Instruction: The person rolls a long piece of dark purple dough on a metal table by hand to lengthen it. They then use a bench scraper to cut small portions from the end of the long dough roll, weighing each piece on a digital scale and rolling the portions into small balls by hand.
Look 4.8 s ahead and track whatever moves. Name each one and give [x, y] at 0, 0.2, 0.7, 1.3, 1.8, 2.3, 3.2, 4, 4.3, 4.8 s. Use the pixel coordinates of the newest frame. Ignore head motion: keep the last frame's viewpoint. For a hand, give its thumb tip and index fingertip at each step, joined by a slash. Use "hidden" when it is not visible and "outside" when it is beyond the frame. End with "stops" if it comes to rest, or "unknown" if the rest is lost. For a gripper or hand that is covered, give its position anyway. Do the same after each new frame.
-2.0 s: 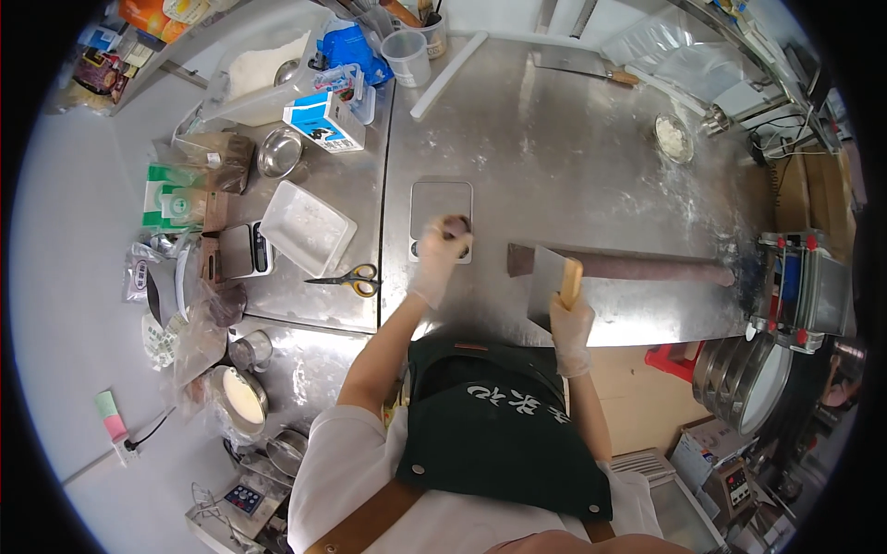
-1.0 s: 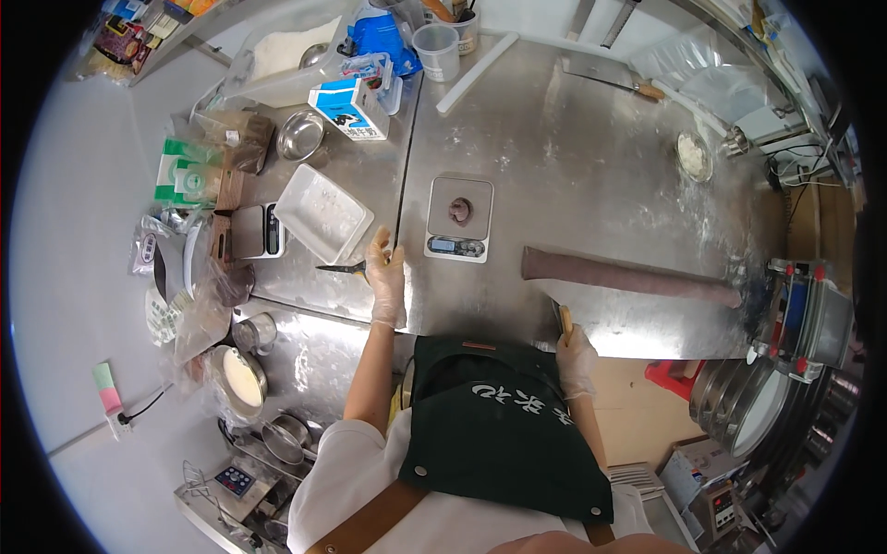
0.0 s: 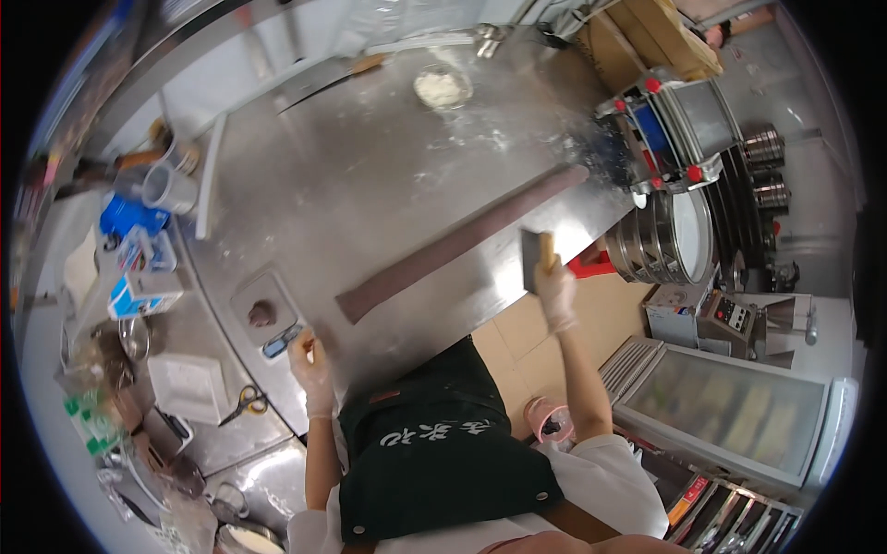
metal bench scraper with wooden handle: [536, 259] [596, 201] [567, 166] [605, 210] [579, 240] [382, 337] [405, 339] [417, 328] stops
purple dough end scrap: hidden hidden hidden [574, 176] [537, 236] [346, 347] [353, 339] [345, 357] stops
left hand: [315, 345]/[308, 333] [336, 327]/[330, 315] [487, 214]/[486, 199] [566, 182]/[560, 169] [541, 251]/[534, 243] [354, 345]/[347, 350] [367, 332]/[356, 327] [257, 363]/[242, 351] stops
right hand: [538, 263]/[547, 255] [594, 203]/[602, 201] [574, 175]/[576, 172] [605, 213]/[612, 208] [584, 246]/[590, 239] [393, 342]/[399, 335] [411, 349]/[417, 342] [432, 336]/[434, 332] [433, 335]/[436, 330] unknown

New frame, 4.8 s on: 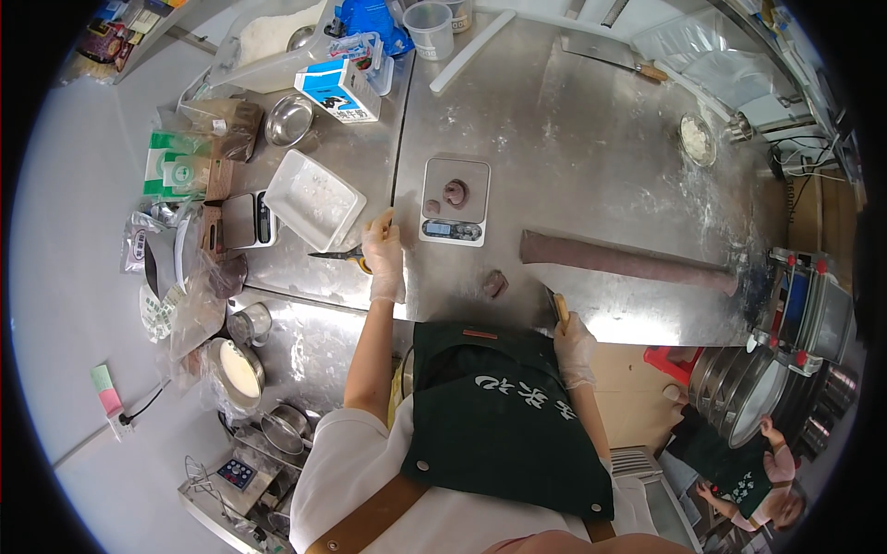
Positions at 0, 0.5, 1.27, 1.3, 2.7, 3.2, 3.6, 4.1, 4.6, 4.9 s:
metal bench scraper with wooden handle: [554, 307] [552, 309] [552, 313] [552, 313] [602, 293] [551, 261] [547, 264] [555, 248] [576, 288] [551, 290]
purple dough portion: [455, 191] [455, 191] [458, 194] [459, 193] [606, 153] stops
purple dough portion: hidden hidden hidden hidden hidden hidden hidden [533, 246] [465, 204] [447, 192]
left hand: [395, 228]/[392, 212] [425, 204]/[426, 190] [455, 199]/[451, 184] [454, 200]/[450, 183] [615, 171]/[606, 124] [607, 219]/[594, 175] [596, 232]/[591, 187] [546, 246]/[538, 200] [483, 224]/[467, 193] [479, 242]/[466, 208]

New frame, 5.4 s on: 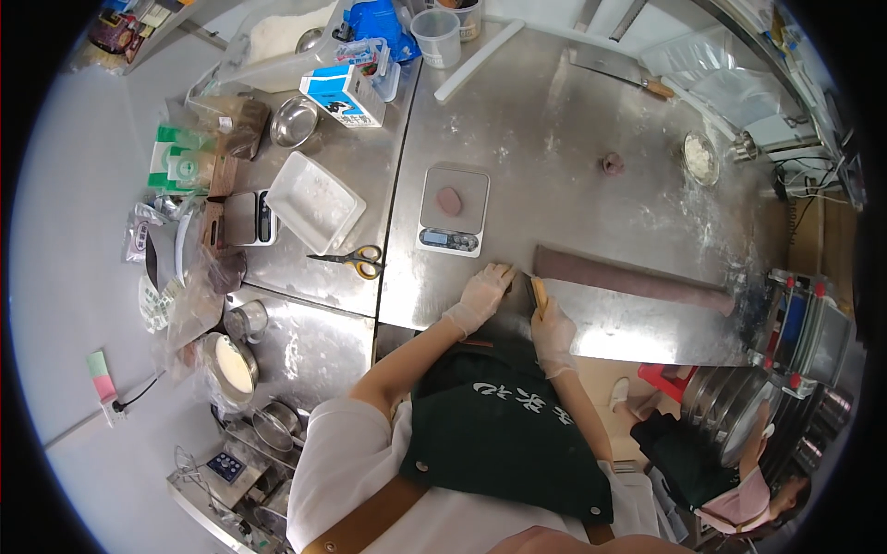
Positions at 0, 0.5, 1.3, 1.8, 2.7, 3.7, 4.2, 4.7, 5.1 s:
metal bench scraper with wooden handle: [535, 295] [534, 295] [543, 275] [525, 261] [542, 299] [536, 302] [550, 299] [530, 275] [525, 265]
purple dough portion: [449, 201] [449, 201] [515, 253] [511, 253] [451, 206] stops
left hand: [502, 294]/[513, 270] [505, 304]/[508, 263] [515, 266]/[513, 233] [511, 267]/[511, 234] [459, 224]/[442, 183] [394, 244]/[371, 223] [511, 251]/[518, 242] [515, 263]/[514, 236] [517, 258]/[512, 241]
right hand: [537, 310]/[544, 307] [536, 310]/[543, 305] [542, 289]/[551, 283] [524, 276]/[533, 273] [544, 310]/[553, 305] [539, 316]/[546, 314] [547, 309]/[555, 307] [532, 290]/[539, 287] [530, 283]/[536, 280]

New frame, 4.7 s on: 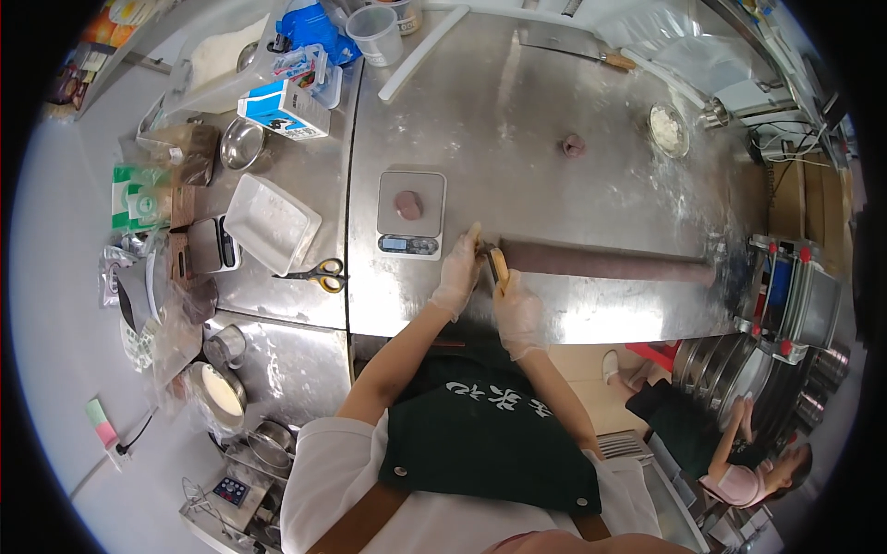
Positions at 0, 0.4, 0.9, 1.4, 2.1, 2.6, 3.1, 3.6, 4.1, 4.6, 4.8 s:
metal bench scraper with wooden handle: [496, 269] [491, 259] [506, 277] [504, 290] [503, 291] [526, 292] [552, 278] [526, 271] [516, 260] [551, 276] [543, 283]
purple dough portion: [409, 205] [409, 205] [409, 205] [409, 205] [411, 207] [536, 181] [570, 172] stops
purple dough portion: hidden hidden hidden hidden hidden hidden hidden hidden hidden [504, 252] [419, 206]
left hand: [481, 257]/[477, 230] [482, 252]/[475, 234] [401, 206]/[393, 191] [348, 221]/[344, 211] [421, 222]/[394, 175] [533, 200]/[530, 153] [541, 192]/[530, 146] [573, 232]/[575, 193] [544, 222]/[543, 188] [497, 255]/[500, 232] [438, 222]/[416, 190]
right hand: [500, 284]/[507, 281] [497, 277]/[504, 273] [508, 292]/[516, 287] [507, 302]/[515, 299] [508, 303]/[515, 299] [530, 307]/[537, 304] [548, 297]/[557, 293] [519, 277]/[527, 274] [514, 264]/[520, 266] [547, 286]/[556, 283] [540, 293]/[549, 289]

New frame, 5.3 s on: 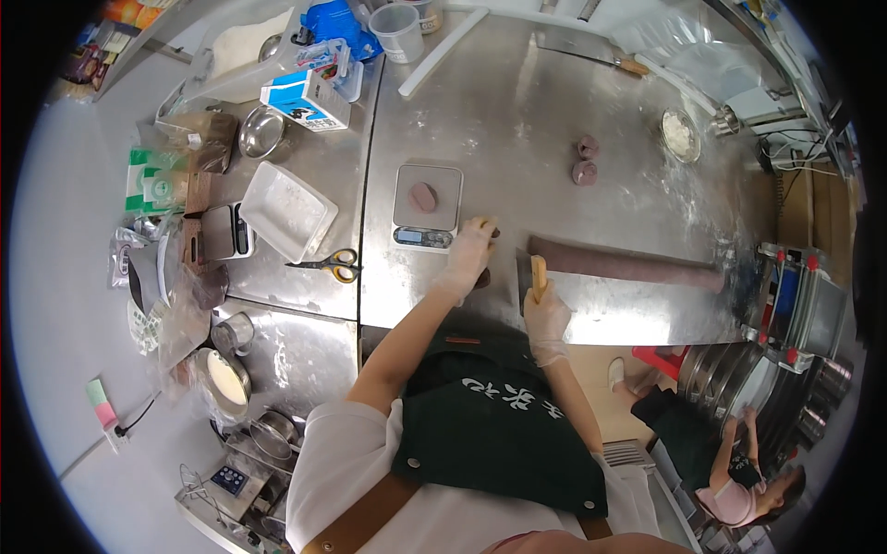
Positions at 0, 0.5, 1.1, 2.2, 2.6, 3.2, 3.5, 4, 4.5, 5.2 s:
metal bench scraper with wooden handle: [531, 278] [532, 267] [516, 268] [539, 276] [542, 283] [537, 285] [532, 284] [556, 289] [601, 285] [530, 184]
purple dough portion: [423, 197] [423, 197] [423, 197] [423, 197] [423, 197] [423, 197] [423, 197] [529, 171] [568, 145] [568, 145]
tiny purple dough trimming: [493, 233] [499, 250] hidden [493, 261] stops
left hand: [491, 244]/[492, 223] [500, 258]/[499, 243] unknown
right hand: [531, 290]/[540, 287] [532, 279]/[541, 275] [518, 284]/[525, 276] [539, 285]/[547, 284] [541, 291]/[550, 287] [535, 293]/[546, 288] [534, 294]/[544, 288] [551, 303]/[560, 302] [593, 297]/[602, 295] [538, 186]/[542, 182]

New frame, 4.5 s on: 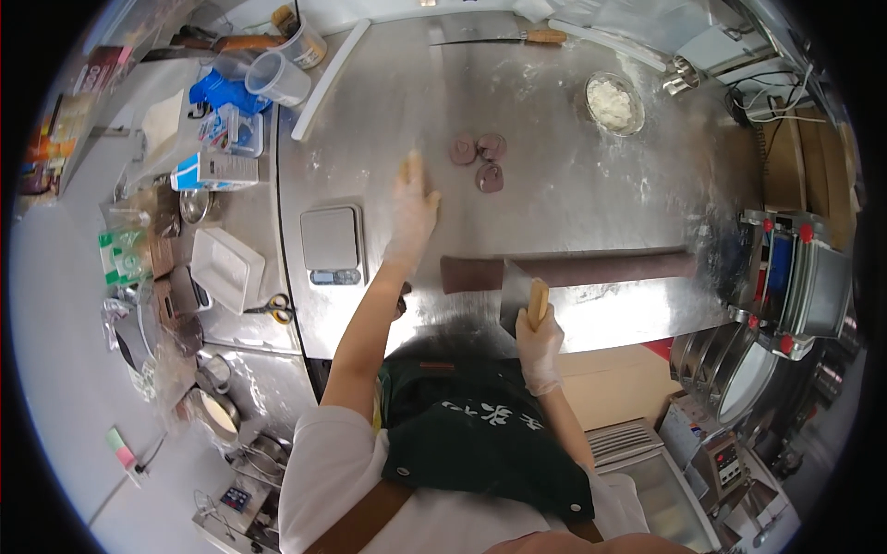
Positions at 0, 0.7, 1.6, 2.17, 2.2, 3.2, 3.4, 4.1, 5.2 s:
metal bench scraper with wooden handle: [524, 299] [433, 201] [416, 205] stops
long purple dough roll: [571, 270] [571, 270] [576, 264] [547, 258] [546, 256] [549, 263] [565, 265] [466, 274] [490, 273]
purple dough portion: [491, 147] [491, 147] [491, 147] [491, 147] [491, 147] [491, 147] [491, 147] [491, 147] [653, 234]
purple dough portion: [489, 177] [489, 177] [489, 177] [489, 177] [489, 177] [489, 177] [489, 177] [489, 177] [645, 255]
purple dough portion: [463, 150] [463, 150] [463, 150] [463, 150] [463, 150] [463, 150] [463, 150] [463, 150] [644, 235]
purple dough end scrap: [398, 307] [398, 307] [398, 307] [390, 287] [388, 284] [370, 247] [356, 244] stops
left hand: [434, 198]/[414, 158] [376, 293]/[373, 279] [458, 277]/[469, 242] [402, 283]/[370, 272] [398, 280]/[365, 271] [404, 244]/[377, 237] [479, 287]/[474, 251] [343, 250]/[320, 215] [621, 243]/[629, 219]
right hand: [522, 309]/[534, 306] [449, 197]/[458, 190] [659, 275]/[660, 241] [660, 266]/[660, 239] [661, 266]/[661, 239] [665, 268]/[663, 241] [668, 268]/[665, 242] [567, 274]/[551, 239] [634, 261]/[637, 244]

